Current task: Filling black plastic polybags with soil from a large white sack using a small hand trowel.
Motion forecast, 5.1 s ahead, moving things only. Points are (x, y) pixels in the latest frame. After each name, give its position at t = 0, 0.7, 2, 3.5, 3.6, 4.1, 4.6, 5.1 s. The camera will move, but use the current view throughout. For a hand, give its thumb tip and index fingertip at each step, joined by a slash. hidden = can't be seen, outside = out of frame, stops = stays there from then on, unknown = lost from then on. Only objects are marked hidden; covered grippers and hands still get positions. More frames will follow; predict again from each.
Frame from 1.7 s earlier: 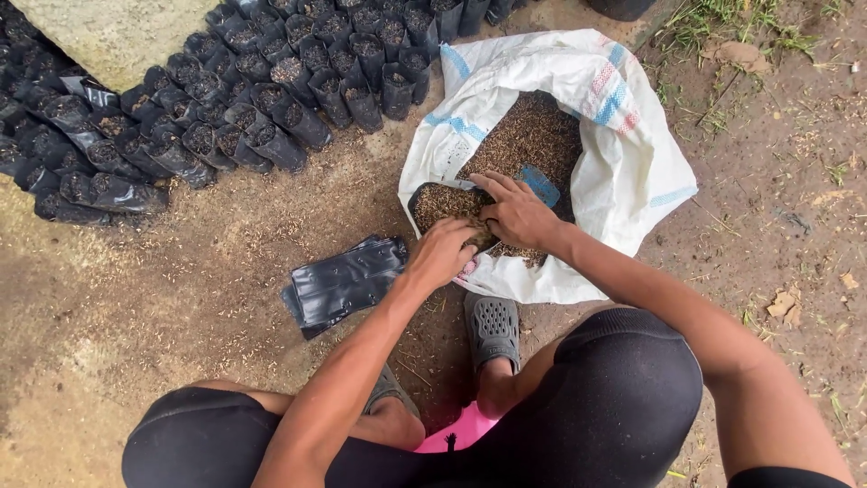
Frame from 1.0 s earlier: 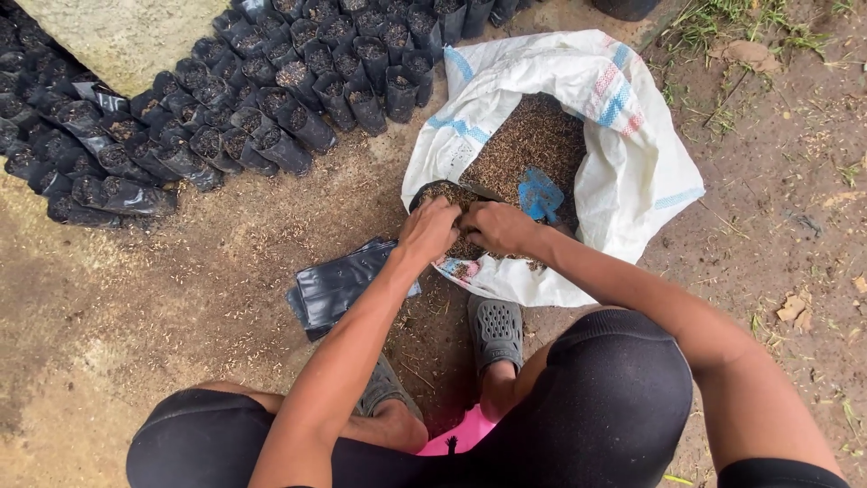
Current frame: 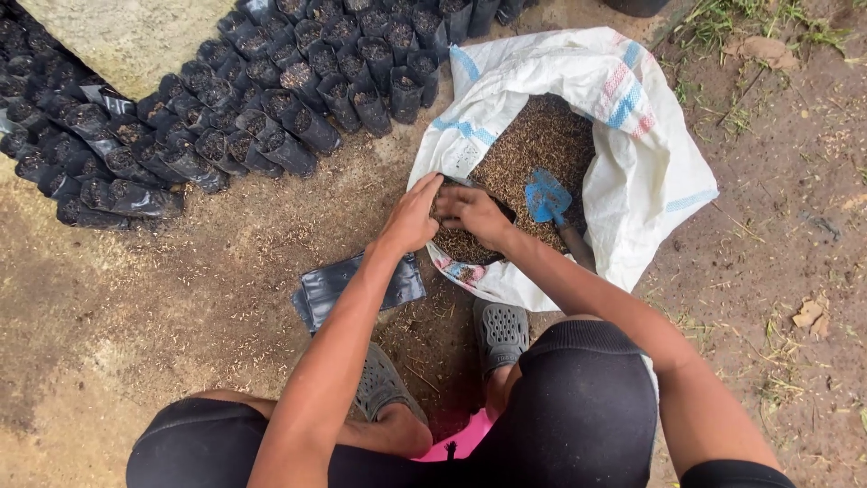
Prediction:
soil-filled black polybag: (467, 228) (460, 212) (463, 218) (450, 222) (430, 227) (294, 314) (135, 290) (76, 259)
left hand: (429, 225)/(442, 179) (425, 224)/(441, 177) (497, 206)/(508, 209) (396, 230)/(390, 210) (378, 233)/(374, 222) (232, 336)/(238, 335) (92, 318)/(104, 317) (38, 289)/(43, 287)
right hand: (447, 205)/(439, 192) (452, 234)/(446, 237) (514, 194)/(511, 195) (508, 227)/(521, 224) (484, 217)/(495, 221) (337, 287)/(367, 277) (139, 265)/(177, 260) (88, 225)/(111, 232)

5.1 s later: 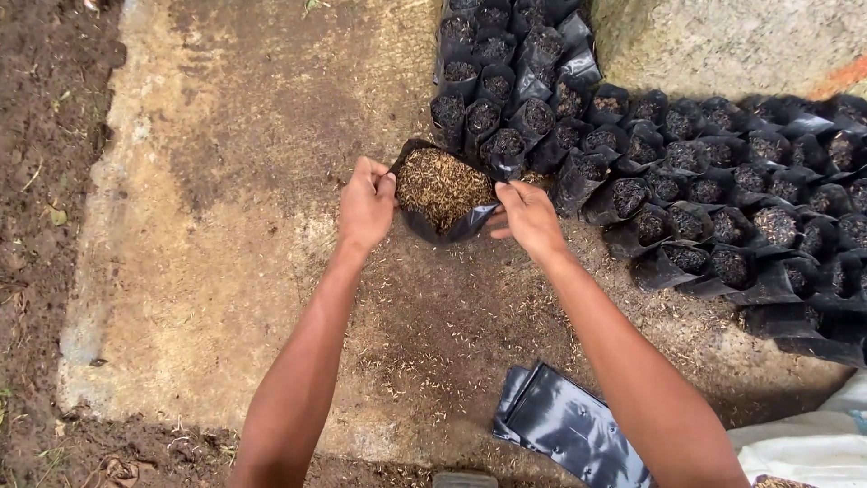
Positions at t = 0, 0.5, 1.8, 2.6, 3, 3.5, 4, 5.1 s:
soil-filled black polybag: (444, 191) (460, 180) (454, 188) (450, 178) (449, 175) (447, 183) (452, 184) (438, 153)
left hand: (388, 181)/(392, 181) (415, 172)/(420, 182) (413, 186)/(402, 161) (418, 195)/(413, 172) (416, 192)/(415, 173) (409, 192)/(410, 172) (411, 189)/(409, 168) outside
right hand: (499, 186)/(491, 195) (505, 200)/(503, 203) (505, 189)/(503, 171) (437, 223)/(423, 177) (442, 223)/(421, 182) (436, 200)/(432, 208) (453, 183)/(457, 199) (664, 346)/(659, 336)

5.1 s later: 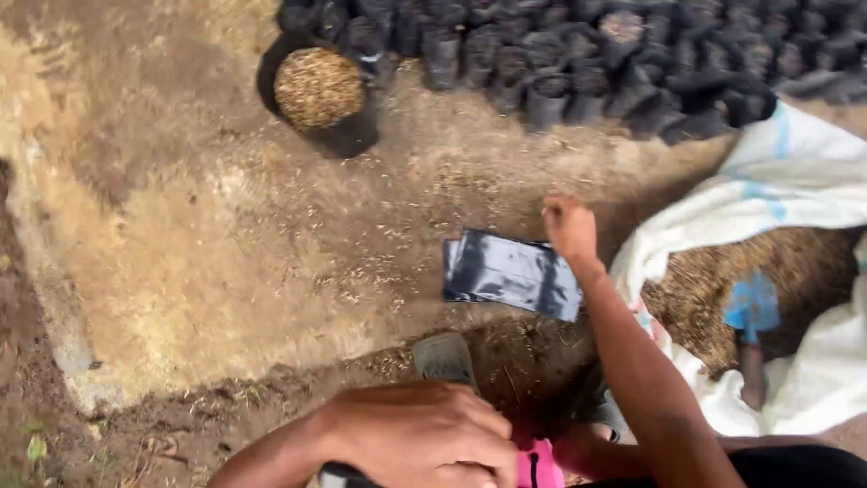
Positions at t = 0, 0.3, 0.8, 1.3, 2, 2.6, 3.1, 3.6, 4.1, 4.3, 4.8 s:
empty black polybag: (515, 272) (504, 281) (513, 306) (535, 313) (515, 348) (496, 336) (553, 282) (633, 369) (620, 356) (603, 331) (589, 324)
left hand: outside (476, 398)/(483, 404) (519, 346)/(532, 319) (512, 314)/(525, 307) (532, 312)/(498, 301) (493, 305)/(476, 293) (542, 309)/(541, 307) (626, 342)/(593, 311) (604, 330)/(595, 320) (568, 324)/(564, 314) (583, 331)/(585, 323)
right hand: (547, 211)/(543, 205) (534, 288)/(545, 261) (538, 320)/(560, 297) (552, 307)/(552, 296) (503, 351)/(505, 340) (536, 337)/(533, 309) (599, 243)/(576, 241) (641, 343)/(650, 331) (612, 337)/(628, 342) (639, 312)/(656, 320) (576, 325)/(556, 321)

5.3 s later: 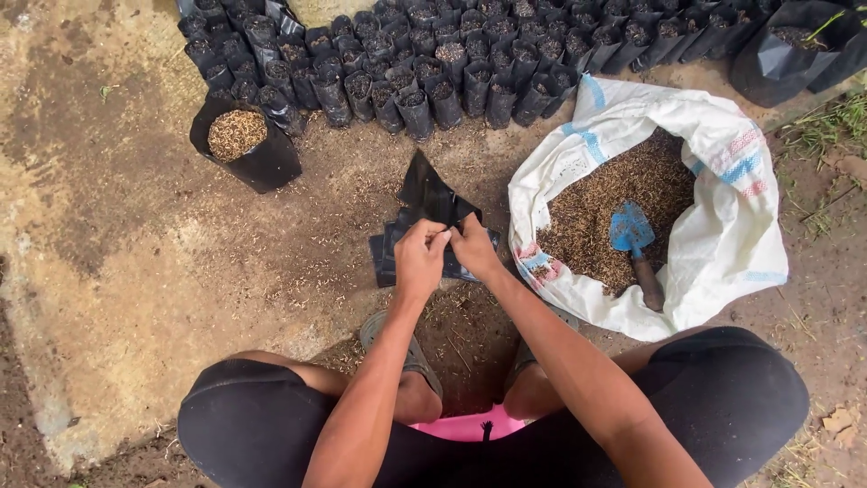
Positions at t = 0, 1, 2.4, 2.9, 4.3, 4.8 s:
empty black polybag: (432, 197) (438, 227) (444, 214) (405, 229) (387, 220) (390, 214)
left hand: (448, 231)/(445, 230) (421, 230)/(405, 214) (395, 221)/(390, 207) (455, 228)/(449, 230) (399, 243)/(402, 232) (405, 208)/(412, 195)
right hand: (455, 225)/(454, 209) (469, 215)/(465, 207) (503, 211)/(500, 192) (441, 219)/(424, 205) (442, 253)/(431, 237) (452, 255)/(433, 241)

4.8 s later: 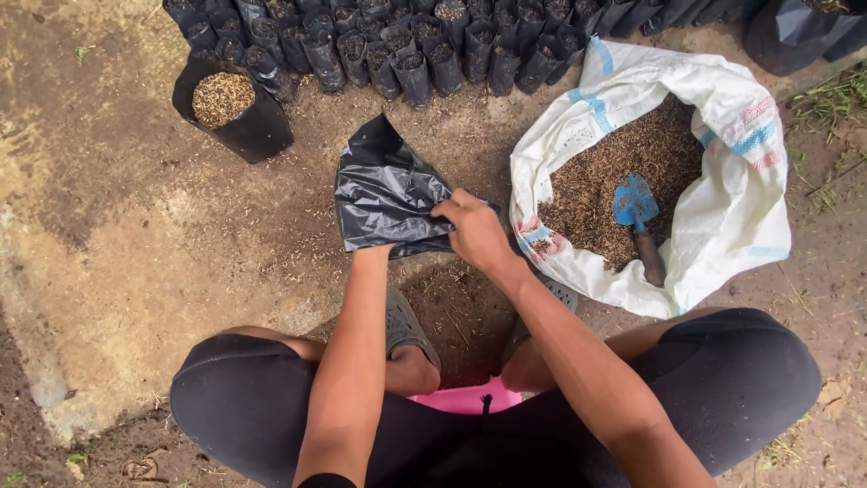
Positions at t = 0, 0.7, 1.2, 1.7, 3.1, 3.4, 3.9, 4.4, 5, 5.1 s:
empty black polybag: (387, 190) (458, 240) (453, 224) (457, 202) (522, 239) (581, 249) (640, 209) (615, 220) (584, 196) (586, 195)
left hand: (403, 184)/(411, 170) (452, 222)/(446, 194) (428, 202)/(411, 197) (414, 214)/(410, 188) (516, 204)/(534, 193) (578, 197)/(590, 191) (650, 139)/(656, 138) (623, 164)/(641, 159) (581, 178)/(606, 141) (578, 173)/(606, 142)
right hand: (453, 234)/(433, 219) (468, 201)/(455, 195) (479, 197)/(476, 181) (504, 190)/(498, 177) (541, 316)/(516, 312) (790, 346)/(739, 329) (692, 223)/(670, 216) (565, 248)/(557, 207) (543, 223)/(536, 199) (549, 219)/(539, 199)

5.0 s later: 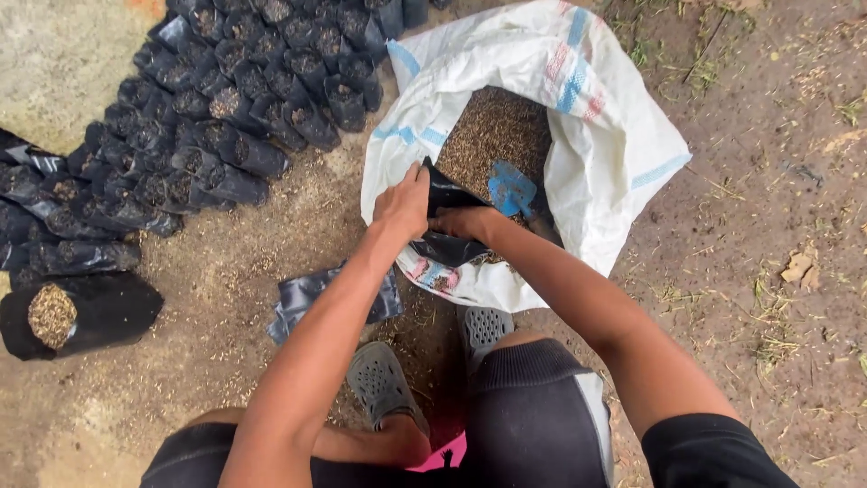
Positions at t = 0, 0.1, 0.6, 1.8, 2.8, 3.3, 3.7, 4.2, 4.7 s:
blue hand trowel: (516, 197) (516, 197) (516, 197) (516, 197) (538, 166) (610, 185) (602, 157) (589, 133) (563, 153)
left hand: (418, 226)/(425, 173) (410, 225)/(424, 175) (410, 220)/(428, 172) (417, 216)/(425, 181) (415, 240)/(412, 194) (421, 240)/(413, 196) (427, 238)/(419, 196) (422, 239)/(413, 196) (412, 240)/(409, 193)
right hand: (441, 249)/(425, 227) (438, 249)/(425, 229) (436, 243)/(428, 234) (466, 212)/(455, 195) (556, 228)/(562, 205) (612, 244)/(623, 213) (595, 207)/(610, 173) (592, 175)/(598, 141) (595, 196)/(580, 165)

